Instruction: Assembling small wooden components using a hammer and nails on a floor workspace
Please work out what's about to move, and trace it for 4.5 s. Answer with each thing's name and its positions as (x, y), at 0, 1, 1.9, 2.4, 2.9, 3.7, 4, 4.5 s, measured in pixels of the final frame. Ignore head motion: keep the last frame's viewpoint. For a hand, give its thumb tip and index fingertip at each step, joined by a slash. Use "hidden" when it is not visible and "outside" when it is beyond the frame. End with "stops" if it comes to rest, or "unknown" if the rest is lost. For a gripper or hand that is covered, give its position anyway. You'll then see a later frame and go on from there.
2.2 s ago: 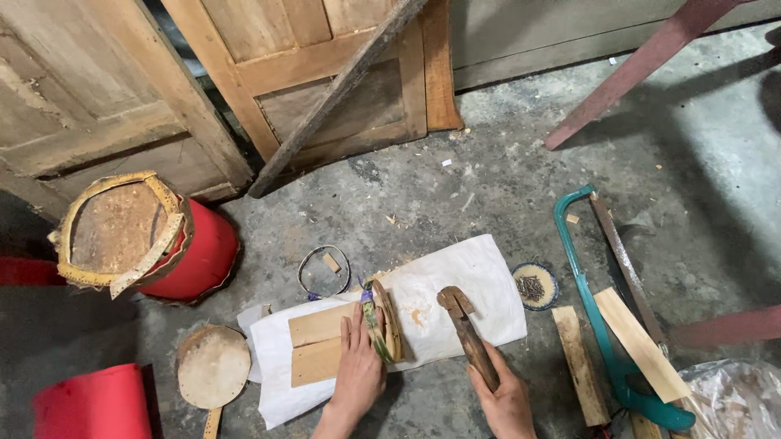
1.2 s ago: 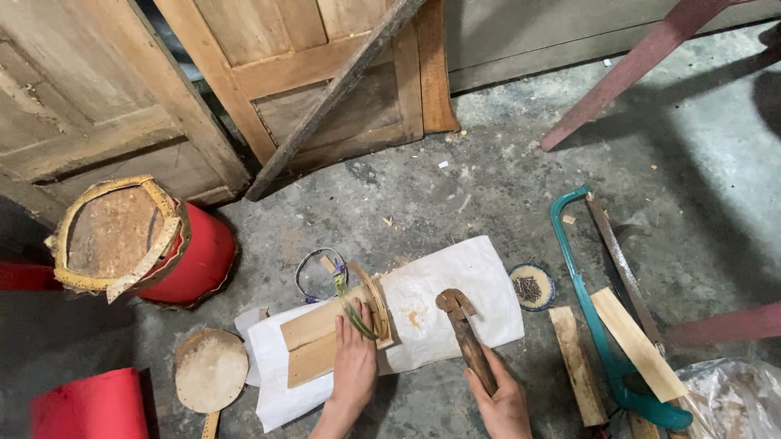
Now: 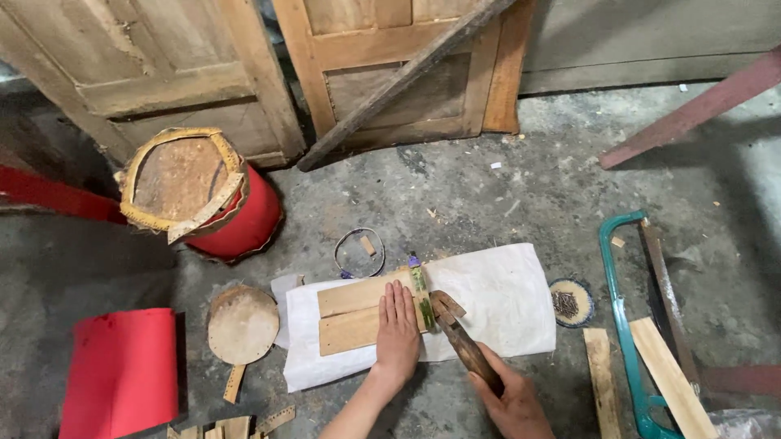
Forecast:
claw hammer: (461, 338) (469, 328) (506, 343) (502, 342) (500, 345) (499, 345) (482, 348) (471, 351)
wooden slats with attached bamboo hoop: (372, 311) (372, 310) (374, 310) (374, 311) (373, 311) (389, 302) stops
left hand: (408, 323)/(408, 290) (408, 323)/(407, 290) (325, 318)/(307, 312) (328, 299)/(324, 321) (328, 304)/(325, 315) (333, 294)/(325, 291) stops
right hand: (472, 374)/(476, 344) (480, 363)/(483, 330) (510, 382)/(522, 355) (505, 383)/(519, 359) (504, 384)/(518, 359) (504, 382)/(501, 361) (487, 379)/(485, 387) (477, 372)/(463, 362)

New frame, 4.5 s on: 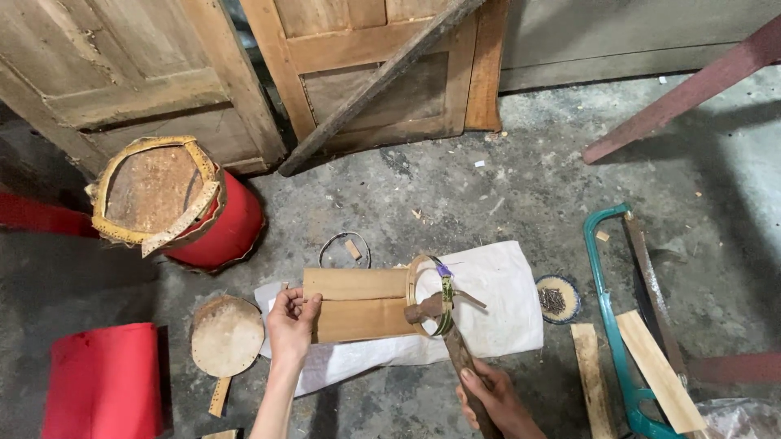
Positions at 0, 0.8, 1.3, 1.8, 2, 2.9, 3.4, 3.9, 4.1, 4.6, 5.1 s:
wooden slats with attached bamboo hoop: (371, 302) (370, 303) (371, 300) (375, 299) (375, 300) (368, 302) (369, 301) (387, 338) (393, 384) outside (352, 394)
left hand: (318, 297)/(308, 294) (319, 298)/(310, 296) (318, 300)/(309, 296) (322, 294)/(314, 291) (322, 294)/(314, 292) (317, 305)/(312, 305) (318, 309)/(311, 308) (313, 343)/(307, 335) (293, 372)/(285, 363) outside outside/(209, 380)
right hand: (464, 370)/(451, 361) (466, 365)/(453, 356) (471, 368)/(463, 368) (471, 376)/(473, 346) (472, 381)/(477, 350) unknown

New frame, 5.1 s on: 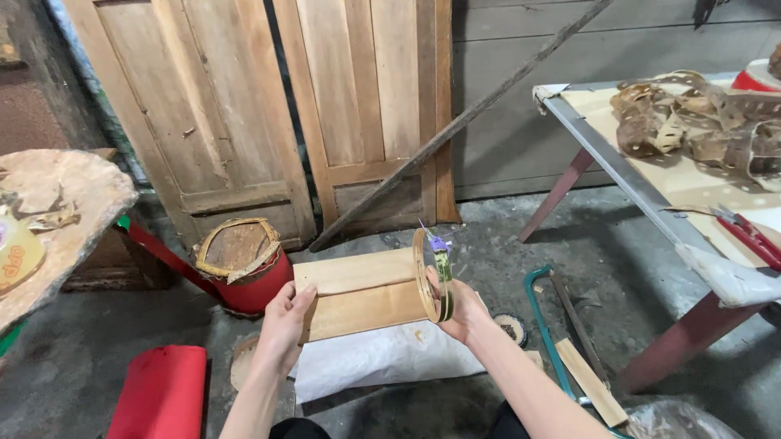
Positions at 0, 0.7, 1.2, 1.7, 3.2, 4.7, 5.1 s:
wooden slats with attached bamboo hoop: (369, 290) (371, 293) (377, 297) (384, 299) (426, 288) (415, 236) (418, 247)
left hand: (315, 288)/(312, 275) (324, 288)/(324, 285) (327, 294)/(333, 289) (338, 294)/(340, 287) (354, 291)/(350, 283) (320, 238)/(344, 248) (326, 247)/(350, 258)
right hand: (436, 284)/(427, 268) (419, 278)/(413, 279) (423, 280)/(421, 282) (430, 281)/(424, 280) (470, 267)/(461, 265) (457, 230)/(453, 229) (456, 240)/(451, 238)

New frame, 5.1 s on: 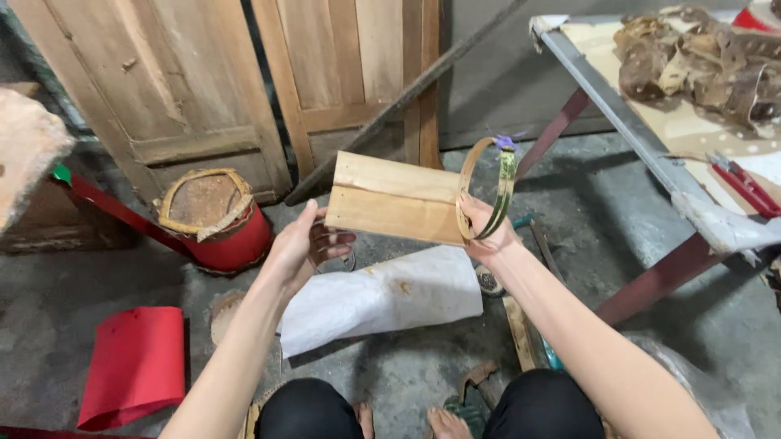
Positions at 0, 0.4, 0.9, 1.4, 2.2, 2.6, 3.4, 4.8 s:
wooden slats with attached bamboo hoop: (411, 200) (389, 215) (373, 284) (367, 287) (361, 290) (366, 287) (355, 287) (356, 286)
left hand: (312, 202)/(338, 213) (299, 208)/(323, 215) (336, 274)/(339, 274) (334, 285)/(336, 288) (323, 296)/(323, 295) (355, 274)/(342, 255) (381, 299)/(382, 275) (383, 293)/(383, 267)
right hand: (453, 192)/(447, 190) (427, 202)/(419, 201) (403, 274)/(403, 272) (406, 272)/(402, 276) (402, 268)/(392, 266) (392, 274)/(395, 265) (399, 282)/(390, 268) (401, 273)/(395, 266)

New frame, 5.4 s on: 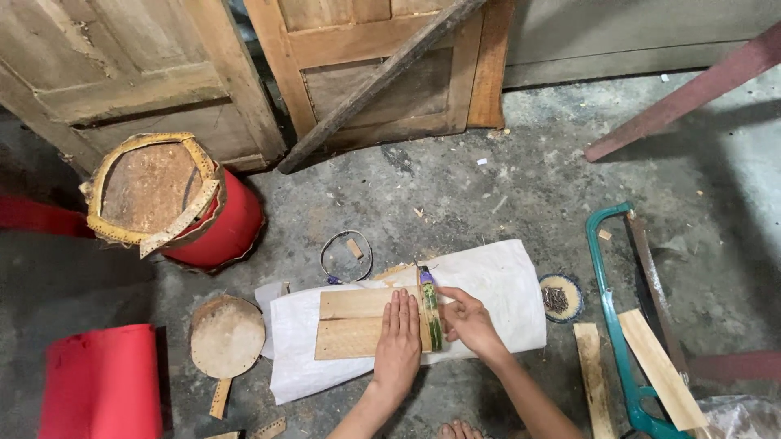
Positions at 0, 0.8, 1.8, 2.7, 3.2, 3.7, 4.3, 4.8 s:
claw hammer: hidden outside (539, 437) (464, 335) (463, 334) (466, 335) (466, 338) (482, 354)
right hand: (443, 309)/(436, 292) (570, 438)/(553, 429) outside/(439, 425) (463, 355)/(465, 344) (457, 354)/(464, 338) (461, 356)/(473, 340) (461, 357)/(472, 336) (479, 373)/(478, 361)

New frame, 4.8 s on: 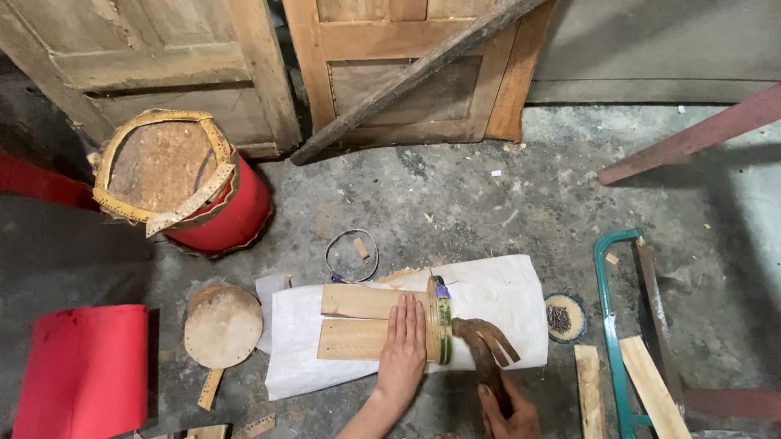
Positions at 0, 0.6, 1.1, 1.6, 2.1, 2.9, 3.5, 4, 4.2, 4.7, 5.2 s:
claw hammer: (487, 365) (480, 357) (473, 356) (470, 356) (466, 353) (464, 352) (470, 356) (479, 352) (472, 354) (480, 355) (485, 349)
left hand: (416, 340)/(420, 304) (410, 321)/(409, 290) (415, 326)/(415, 290) stops
right hand: (483, 384)/(482, 371) (476, 380)/(484, 359) (470, 380)/(473, 355) (465, 379)/(465, 367) (466, 378)/(474, 355) (464, 373)/(461, 363) (473, 362)/(454, 349) (484, 366)/(459, 351) (480, 365)/(455, 353) (485, 366)/(464, 350) (486, 363)/(469, 344)

